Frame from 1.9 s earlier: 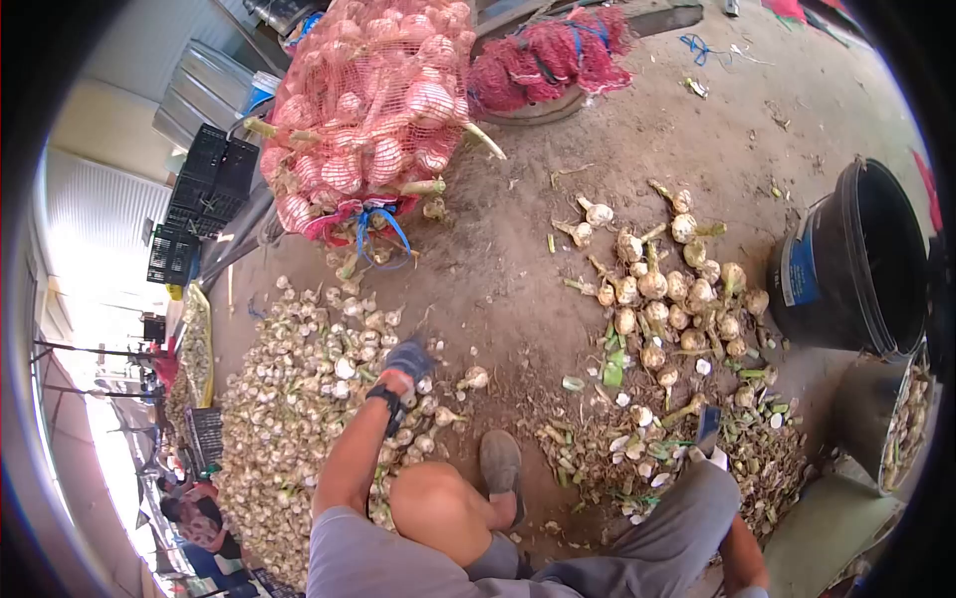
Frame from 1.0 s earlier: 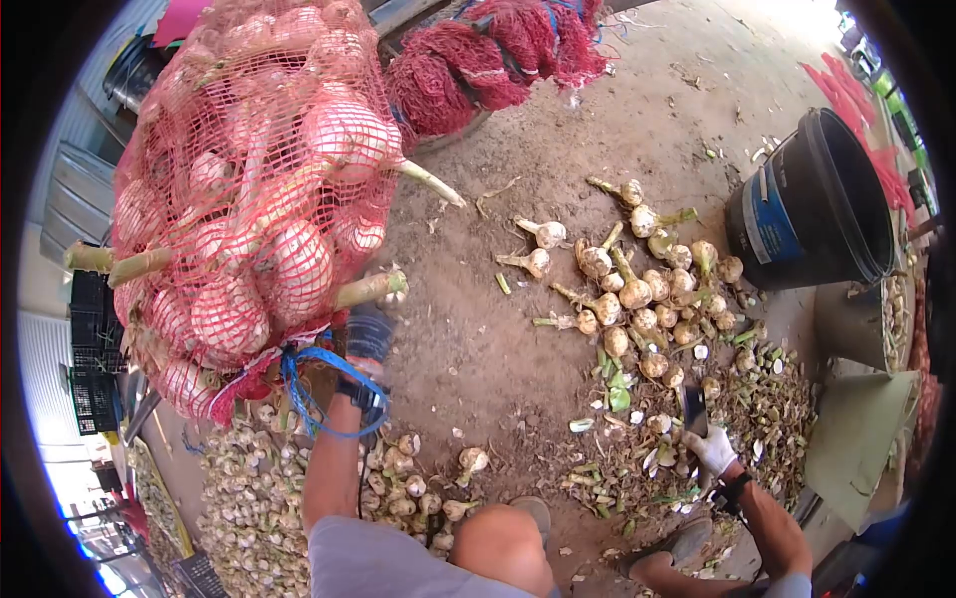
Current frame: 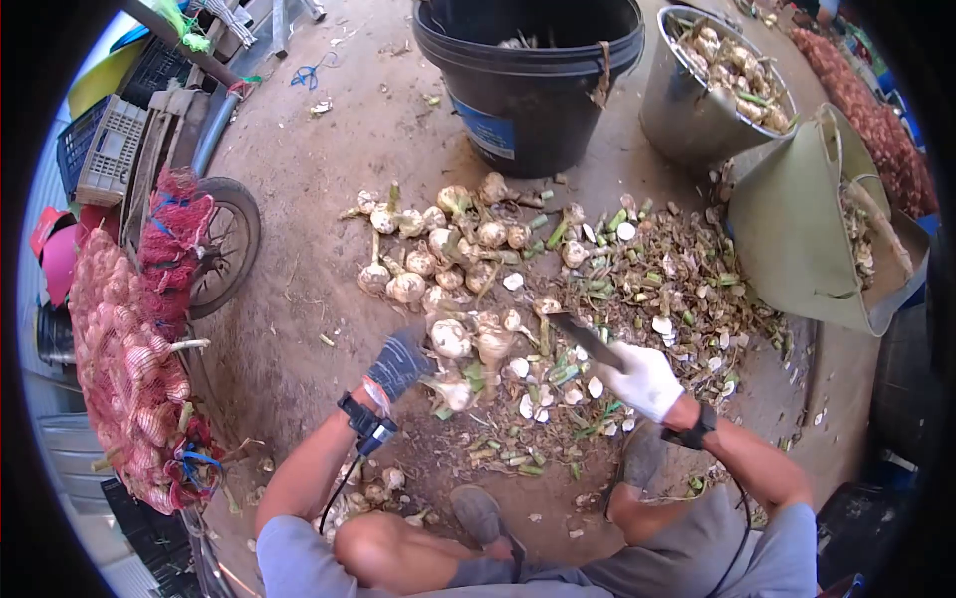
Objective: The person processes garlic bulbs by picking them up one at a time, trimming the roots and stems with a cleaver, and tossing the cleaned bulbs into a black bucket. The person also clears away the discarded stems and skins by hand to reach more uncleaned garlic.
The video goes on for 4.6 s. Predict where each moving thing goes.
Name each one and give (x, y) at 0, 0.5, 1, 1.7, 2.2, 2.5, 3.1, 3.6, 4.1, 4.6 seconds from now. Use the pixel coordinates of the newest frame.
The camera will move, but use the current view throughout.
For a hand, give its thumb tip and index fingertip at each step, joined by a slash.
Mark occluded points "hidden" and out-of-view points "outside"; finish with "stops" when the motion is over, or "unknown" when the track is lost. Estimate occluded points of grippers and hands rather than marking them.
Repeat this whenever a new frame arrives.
cleaver: (583, 338) (499, 382) (584, 355) (601, 365) (565, 362) (550, 401) (567, 387) (585, 392) (603, 393) (573, 429)
garlic bulb: (450, 338) (479, 370) (537, 384) (351, 516) hidden hidden hidden hidden hidden hidden
garlic bulb: hidden hidden (553, 355) (553, 355) (547, 368) (541, 386) (567, 411) (541, 410) (558, 412) (567, 415)
left hand: (452, 366)/(446, 327) (499, 387)/(488, 375) (549, 395)/(529, 366) (371, 524)/(388, 500) (555, 381)/(534, 365) (559, 415)/(545, 392) (588, 421)/(556, 390) (564, 412)/(558, 401) (577, 422)/(555, 402) (586, 429)/(571, 408)
right hand: (599, 367)/(606, 363) (547, 367)/(542, 358) (587, 357)/(587, 350) (617, 385)/(618, 377) (597, 368)/(597, 365) (591, 395)/(590, 390) (588, 399)/(588, 396) (610, 404)/(605, 402) (617, 392)/(613, 386) (612, 409)/(608, 403)

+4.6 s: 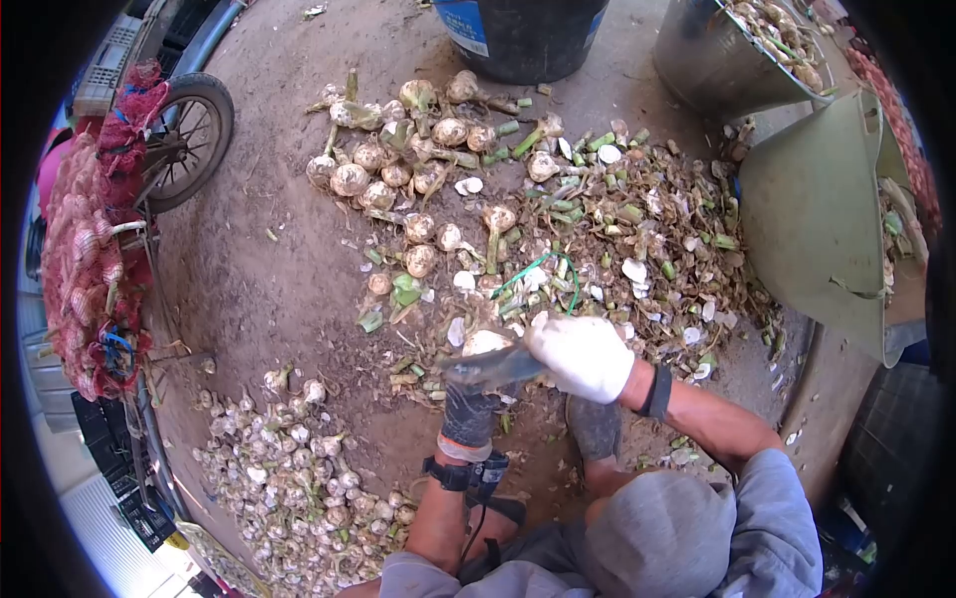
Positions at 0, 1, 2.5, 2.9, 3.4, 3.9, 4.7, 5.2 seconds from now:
cleaver: (490, 366) (432, 320) (562, 217) (505, 259) (482, 304) (510, 291) (536, 273) (445, 289)
garlic bulb: (485, 347) (399, 338) hidden hidden hidden hidden hidden hidden
garlic bulb: (499, 218) (499, 218) (499, 218) (497, 249) (493, 283) (500, 314) hidden hidden
garlic bulb: (420, 227) (420, 227) (420, 227) (420, 227) (420, 227) (420, 227) (421, 268) (422, 300)
left hand: (508, 370)/(497, 342) (433, 348)/(427, 327) (479, 241)/(480, 233) (516, 287)/(505, 264) (496, 313)/(499, 300) (521, 334)/(497, 305) (405, 220)/(402, 201) (447, 316)/(437, 287)
right hand: (544, 352)/(541, 344) (483, 326)/(484, 322) (563, 274)/(567, 255) (554, 277)/(552, 265) (542, 307)/(540, 294) (526, 306)/(526, 305) (552, 300)/(558, 297) (496, 296)/(494, 288)

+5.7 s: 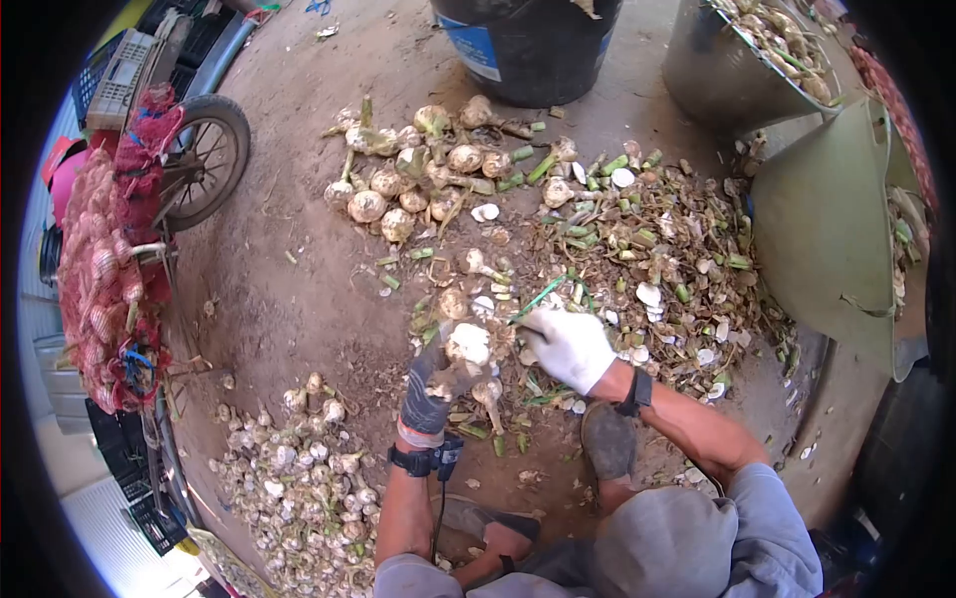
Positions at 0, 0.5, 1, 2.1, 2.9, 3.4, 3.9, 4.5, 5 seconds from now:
cleaver: (526, 330) (545, 344) (522, 279) (490, 391) (541, 368) (531, 310) (462, 351) (510, 332) (537, 342)
garlic bulb: (468, 344) (467, 398) hidden hidden hidden hidden hidden hidden hidden
garlic bulb: (453, 302) (453, 302) (453, 302) (453, 302) (453, 302) (453, 302) (459, 335) (496, 350) (488, 360)
garlic bulb: (487, 392) (487, 392) (487, 392) (487, 373) (474, 425) hidden hidden hidden hidden
left hand: (473, 364)/(461, 328) (442, 404)/(463, 375) (322, 404)/(319, 399) (504, 403)/(497, 387) (464, 431)/(484, 394) (450, 324)/(437, 294) (480, 366)/(467, 342) (508, 371)/(485, 330) (469, 366)/(494, 343)
right hand: (533, 330)/(535, 328) (551, 352)/(549, 346) (526, 308)/(532, 301) (545, 387)/(542, 379) (567, 378)/(569, 375) (553, 336)/(561, 334) (518, 353)/(518, 348) (529, 352)/(533, 349) (556, 360)/(555, 353)

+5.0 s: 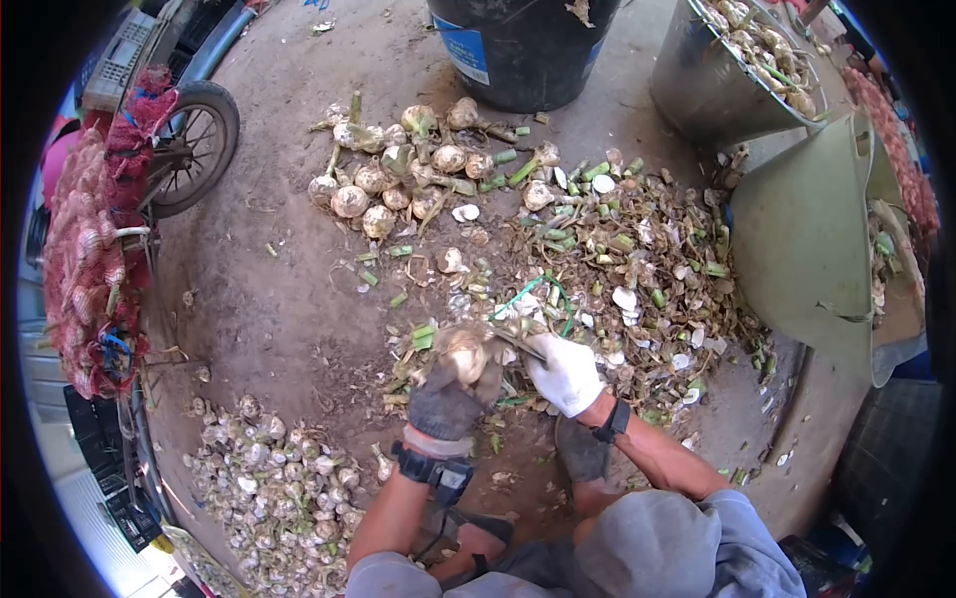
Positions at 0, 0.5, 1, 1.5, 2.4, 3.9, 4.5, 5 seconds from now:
cleaver: (512, 341) (549, 307) (510, 311) (537, 274) (520, 327) (472, 323) (490, 333) (520, 362)
small garlic bulb: (451, 260) (454, 289) (459, 328) hidden hidden hidden hidden hidden
garlic bulb: hidden hidden hidden hidden hidden (465, 311) (474, 364) hidden
left hand: (445, 362)/(470, 341) (450, 270)/(452, 242) (477, 339)/(464, 312) (518, 365)/(495, 318) (494, 377)/(497, 359) (468, 339)/(465, 317) (481, 382)/(463, 339) (401, 482)/(410, 450)
right hand: (530, 360)/(530, 353) (556, 336)/(564, 333) (526, 327)/(522, 322) (529, 312)/(526, 304) (557, 345)/(554, 339) (526, 331)/(519, 316) (503, 364)/(507, 359) (532, 385)/(537, 379)

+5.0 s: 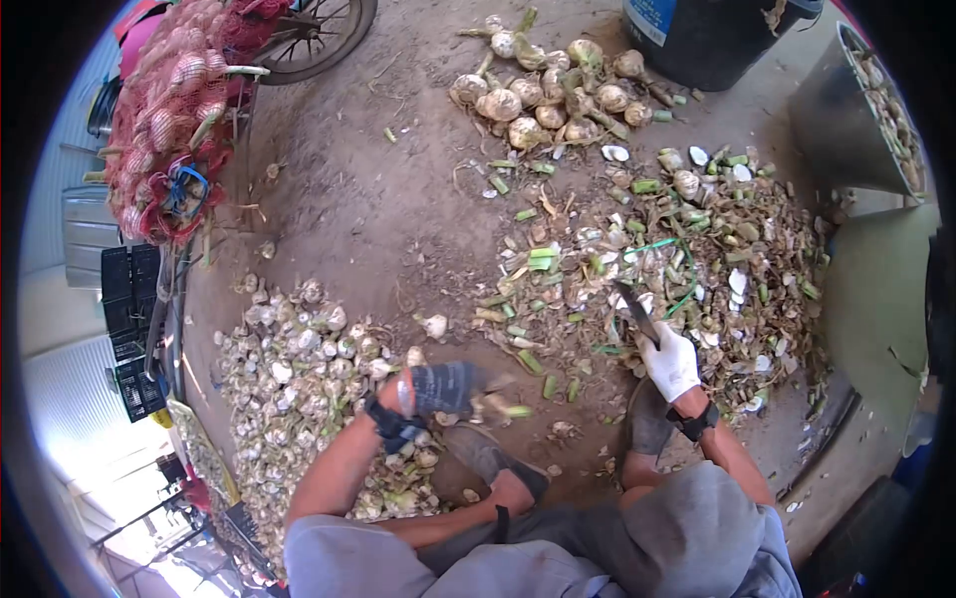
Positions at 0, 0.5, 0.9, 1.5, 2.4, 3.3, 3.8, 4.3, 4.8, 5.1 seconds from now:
cleaver: (635, 311) (583, 308) (527, 336) (602, 321) (713, 236) (637, 252) (588, 283) (748, 194) (743, 157) (742, 156)
garlic bulb: (435, 324) (435, 324) (518, 318) (469, 376) hidden hidden hidden hidden hidden hidden
garlic bulb: (686, 184) (686, 184) (686, 184) (686, 184) (674, 171) (602, 250) (587, 269) hidden hidden hidden
left hand: (484, 401)/(502, 369) (439, 332)/(437, 318) (521, 356)/(528, 332) (446, 388)/(461, 367) (669, 216)/(668, 192) (602, 292)/(590, 251) (594, 307)/(590, 280) (473, 274)/(483, 254) (494, 31)/(480, 17) (532, 39)/(524, 20)
right hand: (641, 336)/(644, 333) (592, 338)/(601, 334) (574, 346)/(574, 333) (613, 336)/(618, 328) (723, 251)/(723, 249) (638, 265)/(641, 246) (641, 301)/(640, 289) (732, 227)/(732, 230) (728, 182)/(727, 191) (729, 181)/(726, 189)

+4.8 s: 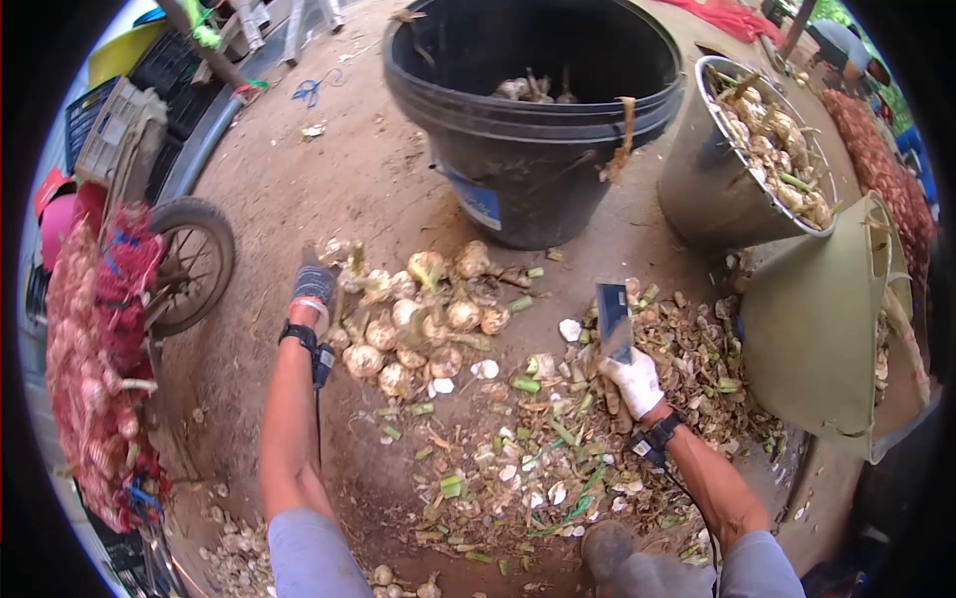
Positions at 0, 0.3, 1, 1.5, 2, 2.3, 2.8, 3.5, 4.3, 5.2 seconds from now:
cleaver: (614, 321) (613, 320) (609, 325) (615, 331) (554, 592) outside hidden hidden hidden (768, 499)
large garlic bulb: hidden (380, 249) (474, 409) (395, 503) (489, 596) outside hidden hidden hidden hidden
left hand: (337, 261)/(321, 246) (376, 252)/(364, 229) (480, 426)/(465, 391) (381, 517)/(387, 491) outside/(489, 586) outside unknown
right hand: (603, 361)/(605, 367) (603, 359)/(602, 365) (600, 360)/(602, 365) (599, 370)/(600, 372) (554, 595)/(549, 587) outside unknown

